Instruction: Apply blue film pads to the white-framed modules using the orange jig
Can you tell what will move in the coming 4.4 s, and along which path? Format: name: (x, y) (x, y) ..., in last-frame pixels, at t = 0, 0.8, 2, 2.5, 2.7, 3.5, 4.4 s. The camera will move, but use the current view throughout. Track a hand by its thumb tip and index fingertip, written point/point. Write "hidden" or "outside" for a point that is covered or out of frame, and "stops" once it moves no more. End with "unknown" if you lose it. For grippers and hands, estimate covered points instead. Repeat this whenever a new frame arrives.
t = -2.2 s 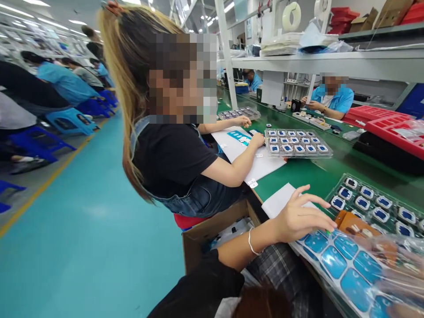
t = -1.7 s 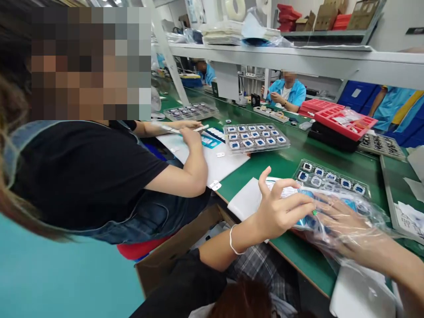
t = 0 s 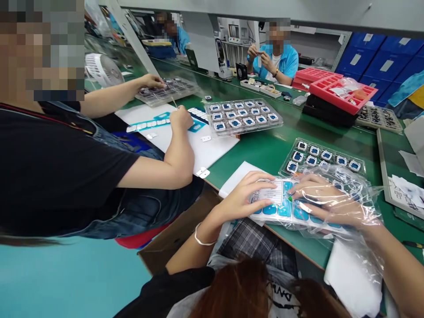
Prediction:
clear plastic bag with label: (325, 212) (326, 212) (319, 219) (317, 216) (319, 216) (323, 218) (310, 212)
left hand: (272, 206)/(278, 189) (289, 191)/(294, 192) (252, 188)/(250, 187) (249, 186)/(253, 184) (256, 190)/(260, 178) (255, 188)/(256, 194) (243, 191)/(238, 208)
right hand: (300, 208)/(292, 203) (292, 216)/(276, 207) (300, 227)/(279, 218) (302, 223)/(282, 214) (304, 223)/(283, 210) (305, 223)/(289, 211) (308, 220)/(285, 203)

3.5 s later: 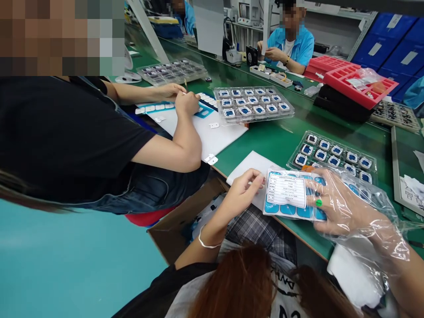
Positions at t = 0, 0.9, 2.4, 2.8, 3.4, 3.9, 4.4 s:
stack of blue film pad sheets: (311, 197) (310, 196) (316, 174) (302, 166) (266, 152) (265, 149) (264, 144)
clear plastic bag with label: (335, 210) (327, 203) (215, 220) (224, 219) stops
left hand: (265, 176)/(265, 182) (254, 177)/(247, 195) (190, 212)/(187, 221) (180, 232)/(179, 245) (200, 211)/(201, 210) (269, 182)/(262, 147) (265, 171)/(259, 144)
right hand: (312, 215)/(297, 202) (317, 211)/(295, 193) (324, 187)/(300, 170) (277, 150)/(281, 140) (251, 127)/(272, 127) (275, 149)/(281, 143) (292, 148)/(287, 146)

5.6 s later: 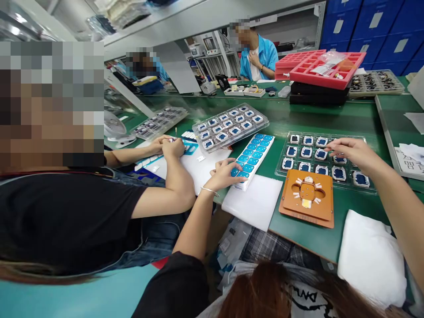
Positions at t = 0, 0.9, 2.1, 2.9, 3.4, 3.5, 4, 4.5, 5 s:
white-framed module: (294, 140) (294, 140) (293, 138) (313, 179) (315, 186) (316, 186) (306, 188) (306, 190) (313, 190)
blue film pad: (241, 179) (241, 178) (306, 192) (304, 192) (306, 194) (306, 195) (306, 190) (305, 192) (313, 192)
left hand: (246, 179)/(241, 173) (243, 178)/(239, 171) (296, 223)/(309, 200) (296, 215)/(309, 199) (298, 215)/(307, 199) (299, 216)/(307, 199) (306, 202)/(307, 179) (304, 203)/(305, 183) (304, 226)/(320, 175)
right hand: (329, 145)/(326, 149) (323, 149)/(324, 149) (292, 144)/(290, 142) (322, 190)/(316, 185) (320, 196)/(318, 187) (319, 197)/(316, 186) (308, 199)/(306, 187) (308, 200)/(307, 191) (312, 208)/(318, 179)

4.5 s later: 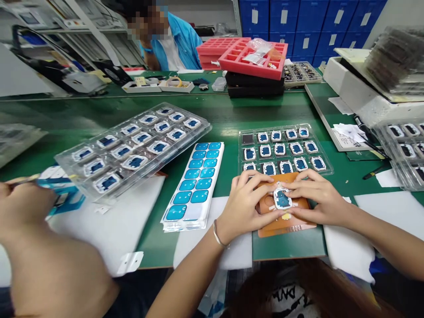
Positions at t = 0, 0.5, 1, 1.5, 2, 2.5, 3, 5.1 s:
white-framed module: (282, 198) (294, 201) (306, 197) (285, 189) (286, 197) (290, 189) (244, 141) hidden
blue film pad: (282, 200) (293, 201) (302, 200) (282, 188) (285, 193) (291, 185) hidden hidden
left hand: (285, 212)/(279, 190) (296, 245)/(295, 182) (291, 231)/(300, 207) (282, 203)/(284, 185) (287, 210)/(287, 186) (279, 191)/(278, 171) (250, 170)/(243, 155) unknown
right hand: (289, 209)/(285, 199) (297, 220)/(292, 184) (311, 215)/(302, 185) (298, 190)/(294, 181) (297, 195)/(292, 182) (299, 187)/(298, 179) (244, 139)/(249, 136) (304, 155)/(298, 153)

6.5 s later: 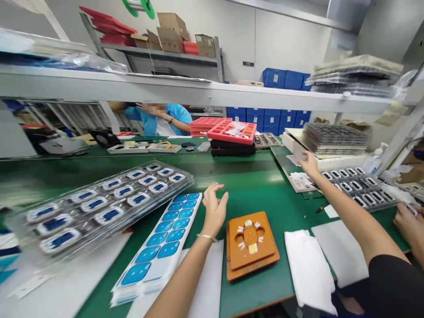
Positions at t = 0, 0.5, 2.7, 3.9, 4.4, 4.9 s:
stack of clear module trays: (335, 140) (334, 139) (295, 153) (245, 189) (248, 191) (248, 191)
clear tray of black-centred modules: (335, 128) (328, 127) (296, 131) (240, 171) (239, 173) (240, 169)
left hand: (226, 192)/(223, 186) (229, 206)/(230, 200) (261, 157)/(262, 154) (215, 181)/(217, 181) (215, 176)/(215, 176) (213, 166)/(215, 167)
right hand: (296, 159)/(300, 151) (308, 150)/(327, 133) unknown

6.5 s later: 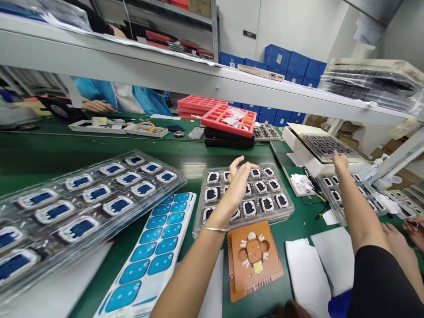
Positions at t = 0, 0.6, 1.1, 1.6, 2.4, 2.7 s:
clear tray of black-centred modules: (328, 145) (315, 161) stops
white-framed module: (282, 201) (282, 201) (282, 201) (282, 201) (284, 204) (265, 232)
blue film pad: hidden hidden (154, 270) (158, 265) (257, 260) (258, 258)
left hand: (246, 163)/(254, 171) (193, 228)/(194, 215) (169, 272)/(161, 256) (168, 273)/(158, 259) (261, 268)/(263, 255) (260, 278)/(258, 264)
right hand: (332, 148)/(336, 148) (298, 190)/(300, 184) (296, 191)/(295, 185) (287, 202)/(285, 197) (286, 207)/(284, 203) (271, 237)/(267, 231)

